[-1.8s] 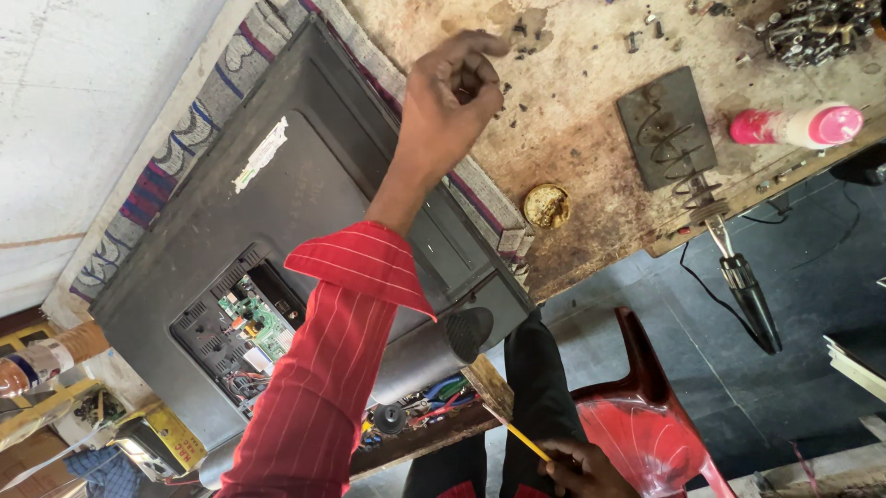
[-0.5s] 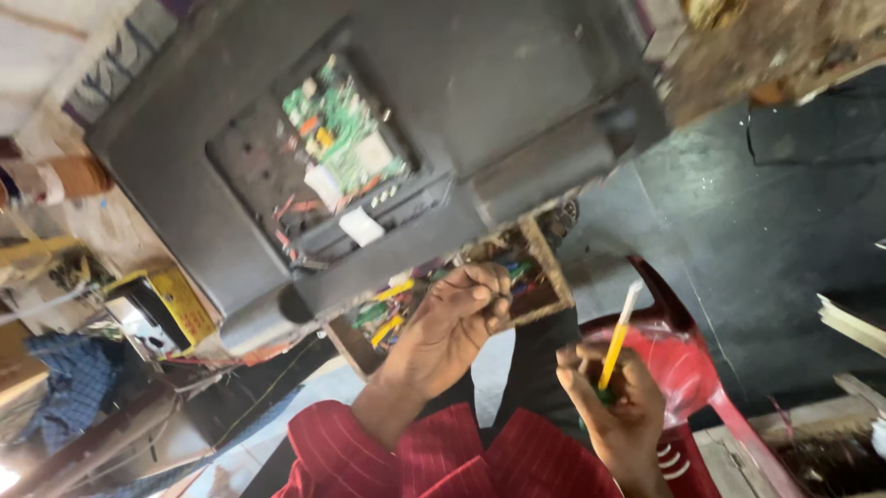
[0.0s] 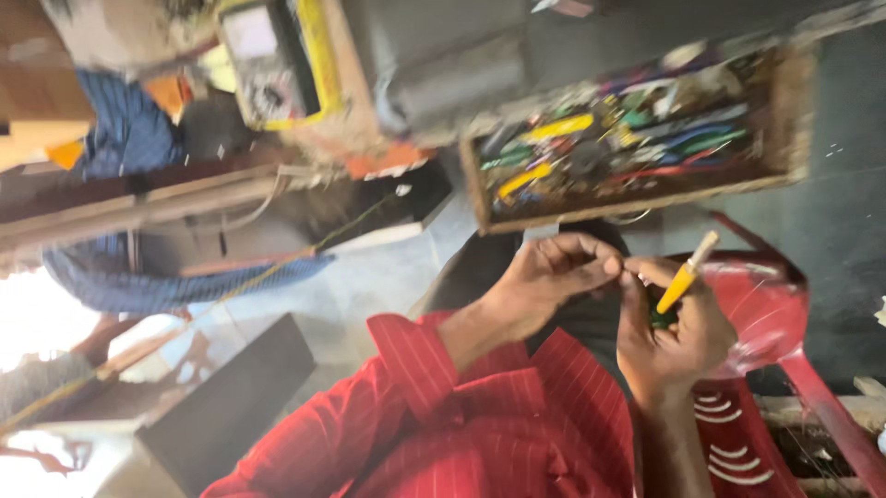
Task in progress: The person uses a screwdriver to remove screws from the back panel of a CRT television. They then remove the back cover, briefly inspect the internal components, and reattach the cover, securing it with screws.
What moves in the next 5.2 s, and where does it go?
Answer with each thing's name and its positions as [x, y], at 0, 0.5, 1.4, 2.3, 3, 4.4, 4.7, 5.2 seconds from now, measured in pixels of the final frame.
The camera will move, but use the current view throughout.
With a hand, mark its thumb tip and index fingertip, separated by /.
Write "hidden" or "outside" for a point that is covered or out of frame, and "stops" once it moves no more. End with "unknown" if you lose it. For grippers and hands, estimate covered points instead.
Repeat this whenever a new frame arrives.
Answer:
green-handled screwdriver with yellow shaft: [673, 293] [511, 247] [428, 220] [421, 211] [421, 214] [420, 194] [419, 208] [497, 259]
left hand: [608, 267]/[616, 263] [475, 244]/[480, 249] [396, 148]/[409, 151] [403, 147]/[411, 141] [415, 167]/[428, 178] [383, 121]/[385, 134] [382, 118]/[383, 131] [425, 178]/[431, 170]
right hand: [628, 269]/[647, 270] [483, 258]/[491, 246] [428, 231]/[421, 216] [420, 220]/[415, 201] [422, 204]/[414, 215] [416, 184]/[418, 197] [418, 180]/[415, 201] [495, 270]/[486, 259]

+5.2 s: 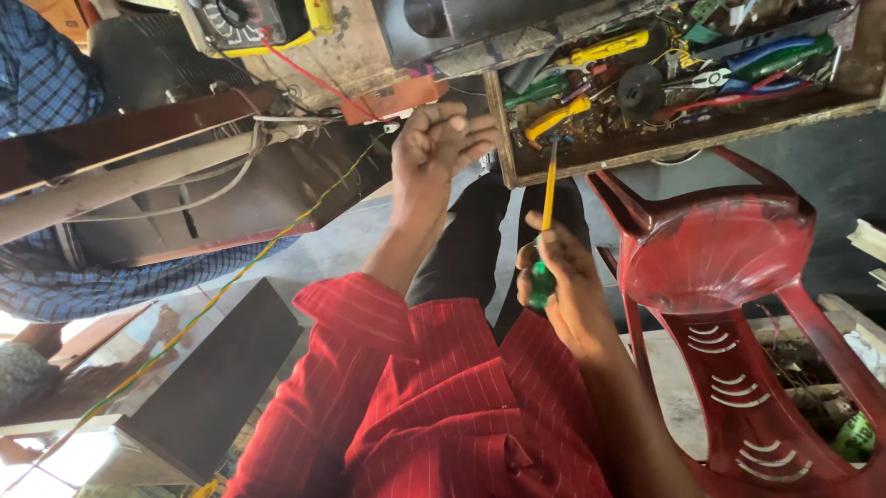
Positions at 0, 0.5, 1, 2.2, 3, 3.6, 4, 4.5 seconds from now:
green-handled screwdriver with yellow shaft: [547, 221] [544, 204] [547, 198] [545, 177] [621, 195] [854, 99] [872, 82] outside
left hand: [458, 123]/[463, 111] [499, 62]/[517, 78] [514, 67]/[529, 90] [526, 55]/[546, 60] [634, 60]/[637, 77] outside outside outside
right hand: [548, 235]/[531, 221] [544, 244]/[541, 221] [548, 235]/[541, 215] [547, 213]/[539, 186] [624, 238]/[607, 211] [843, 147]/[829, 120] [869, 126]/[851, 99] outside/[872, 97]

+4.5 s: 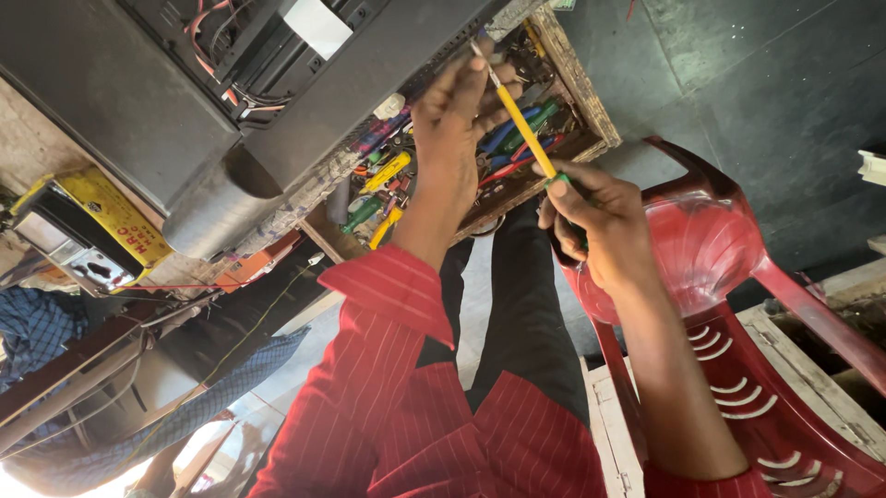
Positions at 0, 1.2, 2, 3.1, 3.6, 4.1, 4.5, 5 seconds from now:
green-handled screwdriver with yellow shaft: [539, 152] [540, 154] [542, 135] [530, 142] [520, 127] [534, 151] [610, 155] [771, 126]
left hand: [475, 67]/[488, 46] [443, 60]/outside [462, 50]/outside [463, 37]/outside [460, 34]/outside [457, 50]/[443, 11] outside outside
right hand: [558, 185]/[541, 170] [584, 182]/[563, 195] [549, 170]/[551, 129] [521, 134]/[505, 150] [518, 116]/[508, 138] [507, 110]/[500, 130] [589, 109]/[566, 154] [794, 161]/[764, 123]

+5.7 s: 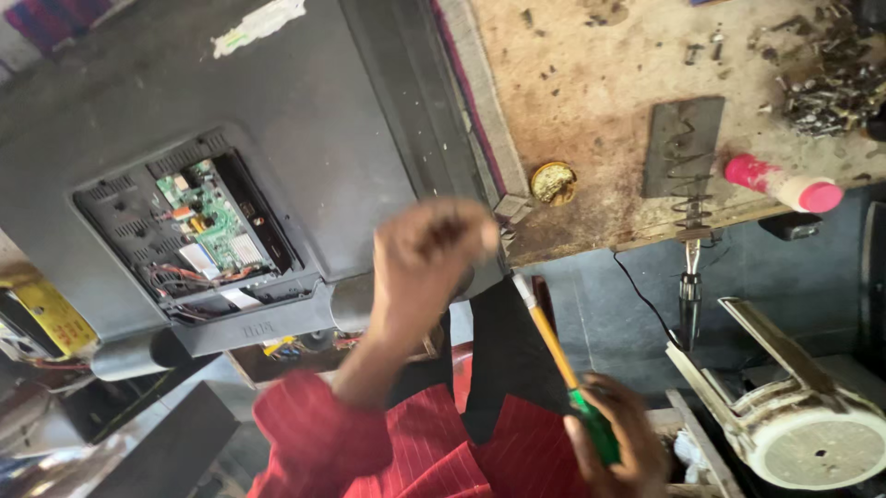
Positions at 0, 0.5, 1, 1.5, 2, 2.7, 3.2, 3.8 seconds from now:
green-handled screwdriver with yellow shaft: [568, 373] [715, 457] [688, 437] [619, 412] [508, 363] [446, 346] [457, 334] [446, 330]
small dark screw: hidden [492, 318] [470, 311] [467, 297] [417, 270] [388, 274] hidden hidden
left hand: [490, 235]/[483, 222] [470, 307]/[482, 319] [455, 311]/[471, 327] [454, 301]/[478, 300] [458, 298]/[478, 301] [450, 308]/[473, 314] [446, 314]/[462, 287] [440, 312]/[455, 275]
right hand: [573, 418]/[585, 389] outside/[762, 457] outside/[749, 474] outside [512, 419]/[534, 416] [463, 386]/[466, 375] [433, 348]/[464, 330] [412, 348]/[439, 330]

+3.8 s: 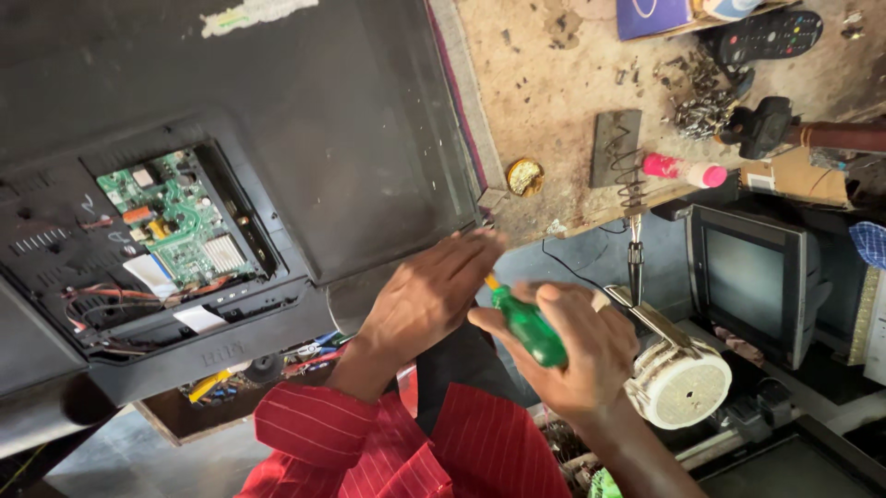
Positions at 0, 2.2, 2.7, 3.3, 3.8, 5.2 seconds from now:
green-handled screwdriver with yellow shaft: [501, 295] [514, 309] [481, 441] [362, 428] outside outside
small dark screw: hidden hidden [248, 437] outside outside hidden
left hand: [469, 289]/[493, 247] [529, 4]/[518, 11] [229, 442]/[245, 435] outside outside outside
right hand: [472, 315]/[544, 273] [522, 323]/[562, 292] [530, 462]/[503, 420] [366, 421]/[377, 403] outside outside

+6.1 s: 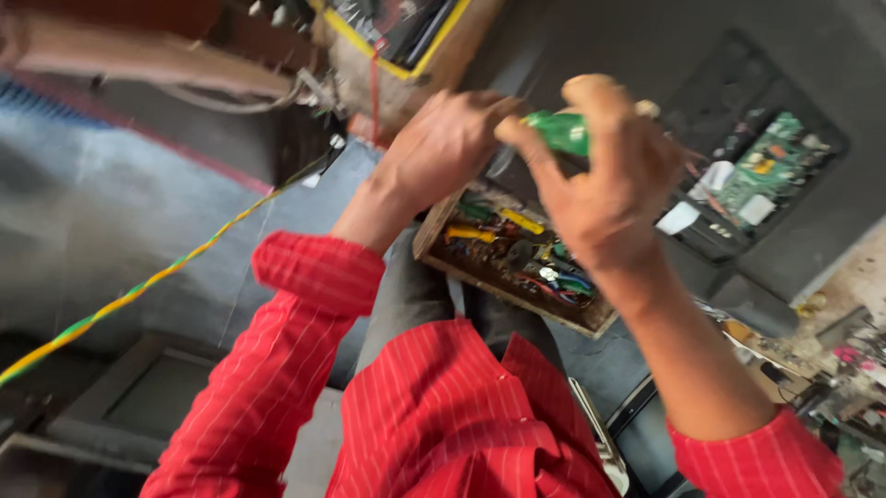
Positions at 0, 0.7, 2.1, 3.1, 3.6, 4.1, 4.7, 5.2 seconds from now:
green-handled screwdriver with yellow shaft: [529, 126] [532, 130] [531, 135] [487, 119] [495, 113] outside outside outside
left hand: [505, 136]/[513, 113] [500, 136]/[508, 110] [477, 138]/[485, 118] [474, 135]/[476, 109] [465, 121]/[463, 99] [726, 204]/[782, 176] outside [884, 264]/outside
right hand: [504, 126]/[570, 74] [510, 126]/[578, 80] [541, 145]/[562, 69] [523, 141]/[571, 62] [529, 135]/[567, 79] [830, 339]/outside outside outside

